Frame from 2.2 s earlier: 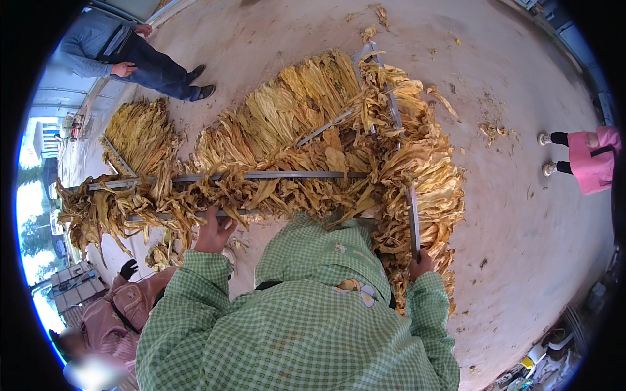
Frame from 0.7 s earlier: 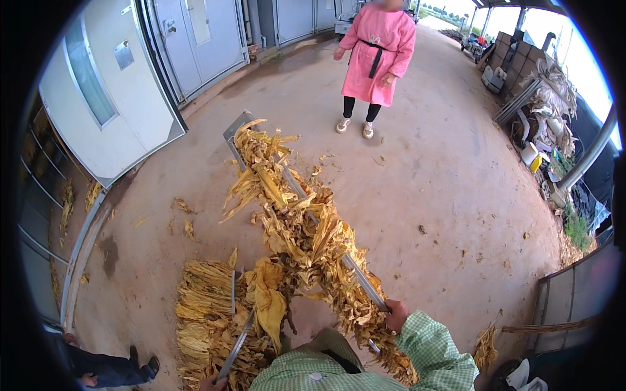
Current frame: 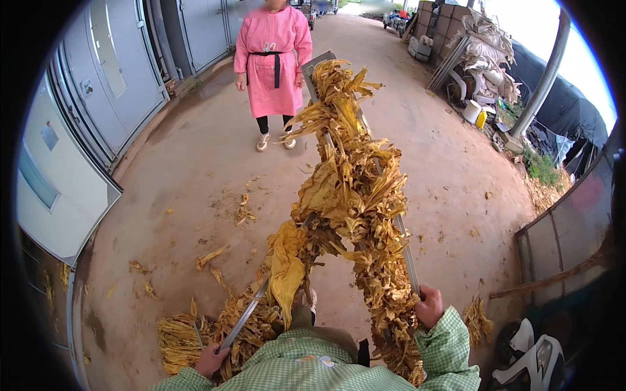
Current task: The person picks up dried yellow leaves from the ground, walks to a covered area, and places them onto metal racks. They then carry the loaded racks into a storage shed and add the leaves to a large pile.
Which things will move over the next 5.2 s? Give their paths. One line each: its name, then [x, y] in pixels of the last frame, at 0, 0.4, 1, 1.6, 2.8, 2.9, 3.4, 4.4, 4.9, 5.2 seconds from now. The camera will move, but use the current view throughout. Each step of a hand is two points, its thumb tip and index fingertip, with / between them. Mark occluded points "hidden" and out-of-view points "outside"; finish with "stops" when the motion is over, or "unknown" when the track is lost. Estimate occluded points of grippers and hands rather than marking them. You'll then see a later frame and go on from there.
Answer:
metal rack of dried leaves with one large yellow leaf on top: [256, 303] [288, 258] [350, 197] [412, 149] [486, 131] [487, 131] [509, 130] [537, 145] [548, 156] [553, 159]
metal rack of dried yellow leaves: [377, 230] [417, 200] [452, 188] [487, 167] [519, 175] [521, 176] [535, 173] [549, 185] [560, 188] [563, 189]
left hand: [228, 350]/[225, 357] [252, 289]/[244, 292] [332, 202]/[323, 205] [400, 150]/[394, 152] [474, 120]/[471, 121] [476, 120]/[474, 120] [501, 120]/[499, 120] [532, 138]/[531, 137] [544, 148]/[543, 148] [550, 151]/[549, 151]
right hand: [415, 300]/[411, 294] [443, 278]/[442, 276] [463, 246]/[462, 246] [493, 204]/[493, 207] [521, 183]/[520, 184] [523, 183]/[522, 184] [534, 175]/[533, 176] [549, 184]/[548, 186] [560, 187]/[560, 188] [564, 188]/[564, 189]

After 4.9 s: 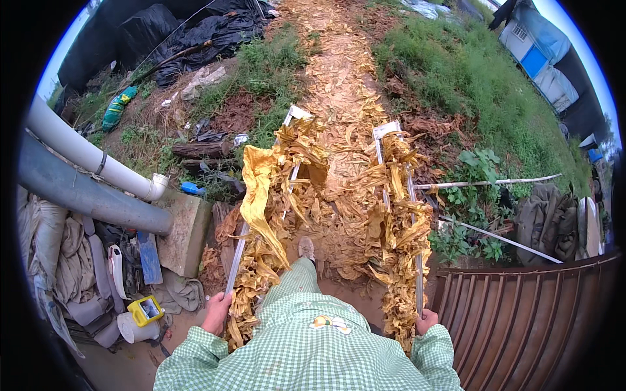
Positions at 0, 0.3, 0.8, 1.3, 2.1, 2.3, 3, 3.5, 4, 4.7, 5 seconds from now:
metal rack of dried leaves with one large yellow leaf on top: [259, 239] [272, 172] [296, 76] [313, 40] [320, 4] [322, 0] outside outside outside outside outside
metal rack of dried yellow leaves: [403, 239] [400, 180] [378, 103] [372, 59] [361, 16] [361, 12] [352, 1] outside outside outside outside
left hand: [232, 293]/[233, 302] [241, 217]/[239, 227] [270, 95]/[268, 102] [298, 46]/[297, 50] [314, 5]/[314, 7] [316, 1]/[317, 3] outside outside outside outside outside
right hand: [418, 317]/[417, 315] [424, 252]/[422, 248] [403, 145]/[403, 147] [394, 76]/[394, 78] [378, 23]/[378, 24] [377, 17]/[377, 18] [367, 4]/[367, 5] outside outside outside outside

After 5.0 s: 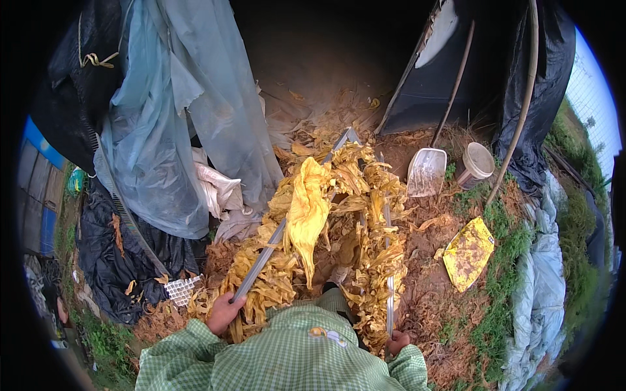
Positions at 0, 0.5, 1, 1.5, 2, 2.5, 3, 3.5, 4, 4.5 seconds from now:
metal rack of dried leaves with one large yellow leaf on top: [277, 249] [298, 153] [298, 90] [287, 65] [278, 36] [280, 28] [282, 17] [284, 8] outside outside
metal rack of dried yellow leaves: [379, 262] [379, 172] [368, 104] [356, 77] [344, 51] [335, 38] [326, 21] [318, 12] [315, 6] [314, 1]
left hand: [245, 297]/[241, 305] [278, 193]/[276, 202] [287, 112]/[288, 120] [281, 79]/[280, 86] [274, 45]/[274, 48] [278, 34]/[278, 36] [279, 21]/[279, 23] [280, 10]/[279, 13] [283, 1]/[282, 2] outside
right hand: [389, 338]/[388, 339] [410, 234]/[409, 238] [402, 140]/[403, 142] [383, 102]/[385, 105] [365, 68]/[367, 72] [353, 48]/[355, 50] [338, 28]/[340, 29] [330, 16]/[331, 17] [327, 9]/[327, 10] [325, 3]/[326, 3]

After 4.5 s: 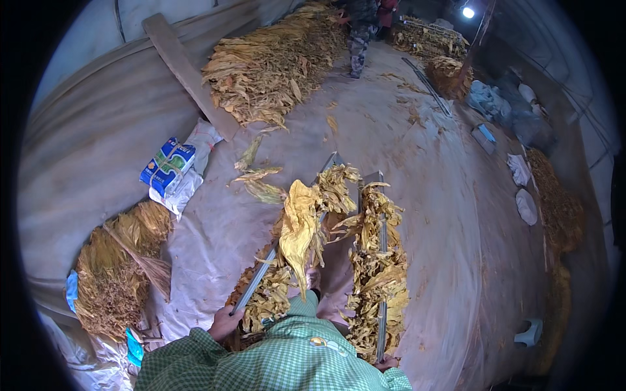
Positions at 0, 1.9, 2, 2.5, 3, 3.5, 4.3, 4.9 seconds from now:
metal rack of dried leaves with one large yellow leaf on top: [274, 269] [340, 79] [340, 78] [342, 69] [337, 63] [342, 63] [346, 89] [353, 94]
metal rack of dried yellow leaves: [378, 277] [384, 80] [384, 78] [376, 72] [363, 60] [356, 45] [347, 39] [337, 38]
left hand: [244, 310]/[238, 316] [343, 89]/[343, 94] [344, 88]/[344, 92] [350, 75]/[351, 79] [347, 67]/[351, 71] [365, 67]/[366, 70] [378, 91]/[372, 92] [382, 92]/[379, 94]
right hand: [372, 361]/[377, 361] [412, 104]/[413, 106] [411, 101]/[413, 104] [407, 91]/[408, 93] [392, 71]/[393, 73] [382, 54]/[383, 55] [358, 47]/[354, 48] [345, 44]/[343, 46]

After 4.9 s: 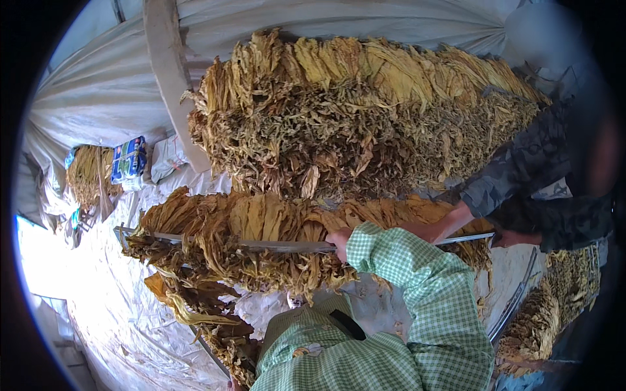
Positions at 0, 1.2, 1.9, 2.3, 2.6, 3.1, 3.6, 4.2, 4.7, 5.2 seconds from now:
metal rack of dried leaves with one large yellow leaf on top: [210, 327] [209, 304] [250, 310] [265, 341] [279, 351] [319, 363] [359, 369] [396, 360] [447, 351] [475, 315]
metal rack of dried yellow leaves: [289, 244] [451, 90] stops
left hand: [245, 371]/[239, 366] [246, 348]/[241, 348] [247, 370]/[241, 371] [240, 388]/outside [247, 390]/outside outside outside [342, 387]/[330, 390] [412, 379]/[399, 382] [450, 341]/[440, 345]
right hand: [340, 252]/[332, 250] [460, 208]/[464, 193] [380, 370]/[378, 364] outside/[369, 388] outside outside outside outside outside [446, 387]/[445, 384]

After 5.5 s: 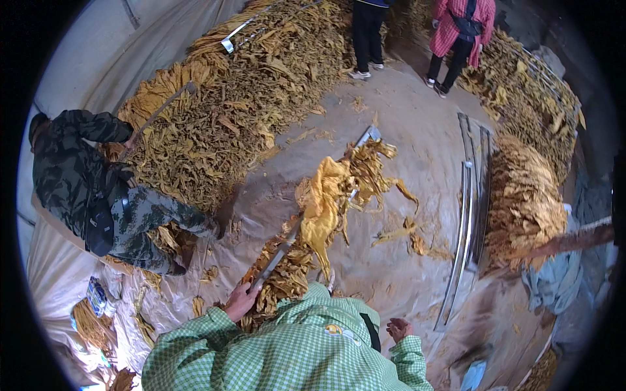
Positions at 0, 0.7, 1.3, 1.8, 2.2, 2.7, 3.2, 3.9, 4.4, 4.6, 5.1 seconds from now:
metal rack of dried leaves with one large yellow leaf on top: [298, 239] [349, 139] [342, 103] [342, 105] [356, 97] [400, 72] [425, 61] [439, 54] [457, 64] [458, 65] [454, 70]
left hand: [259, 287]/[253, 294] [321, 185]/[314, 193] [320, 138]/[314, 150] [319, 135]/[317, 145] [335, 121]/[333, 130] [391, 84]/[387, 92] [417, 69]/[413, 76] [438, 59]/[435, 63] [462, 67]/[458, 71] stops
right hand: [392, 326]/[390, 322] [442, 233]/[439, 231] [431, 192]/[428, 191] [429, 177]/[427, 176] [434, 147]/[432, 146] [471, 125]/[469, 125] [471, 82]/[468, 81] [475, 71]/[472, 71] [483, 58]/[480, 56] [473, 51]/[470, 50] [458, 67]/[453, 66]

